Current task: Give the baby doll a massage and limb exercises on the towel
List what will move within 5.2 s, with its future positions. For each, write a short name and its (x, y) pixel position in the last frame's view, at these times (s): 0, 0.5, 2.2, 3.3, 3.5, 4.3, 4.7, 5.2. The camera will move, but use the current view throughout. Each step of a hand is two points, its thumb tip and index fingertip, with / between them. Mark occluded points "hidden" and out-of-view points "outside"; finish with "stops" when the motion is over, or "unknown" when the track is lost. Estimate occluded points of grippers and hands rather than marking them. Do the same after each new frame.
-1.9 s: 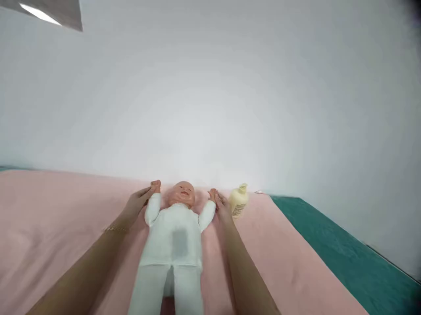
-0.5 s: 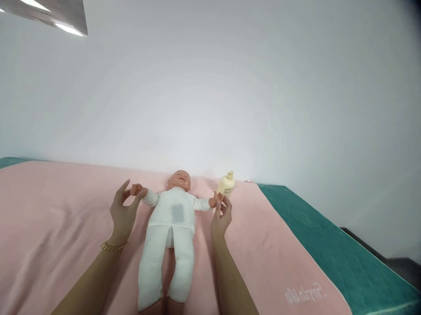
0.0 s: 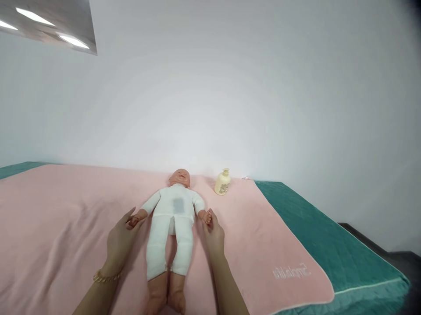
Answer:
right hand: (205, 220)/(210, 209) (204, 228)/(205, 217) (202, 178)/(201, 177) (206, 204)/(214, 194) (202, 216)/(209, 202) (206, 224)/(210, 211) (214, 200)/(216, 198) (211, 180)/(209, 179)

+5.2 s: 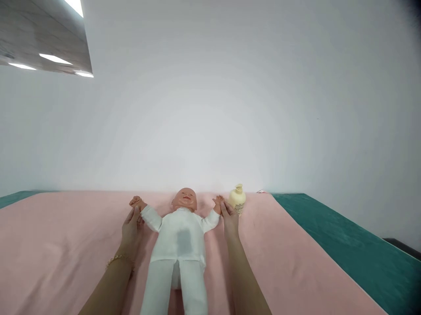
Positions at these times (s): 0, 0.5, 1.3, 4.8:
right hand: (221, 202)/(219, 199) (211, 197)/(210, 197) (216, 198)/(215, 198) (209, 196)/(206, 198)

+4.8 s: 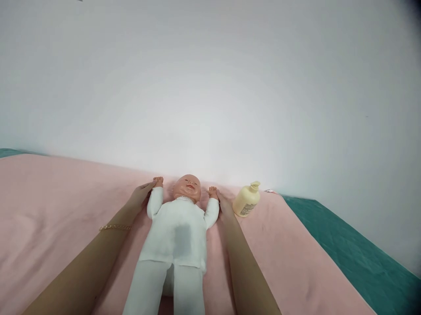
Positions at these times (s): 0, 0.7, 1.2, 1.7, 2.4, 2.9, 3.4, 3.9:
left hand: (157, 181)/(159, 184) (135, 191)/(130, 182) (108, 252)/(100, 231) (112, 264)/(111, 245) (103, 210)/(108, 210) (108, 205)/(110, 200) (105, 204)/(109, 204) unknown
right hand: (216, 189)/(211, 190) (233, 206)/(239, 199) (230, 272)/(237, 249) (228, 275)/(230, 255) (251, 234)/(251, 225) (247, 223)/(245, 220) stops

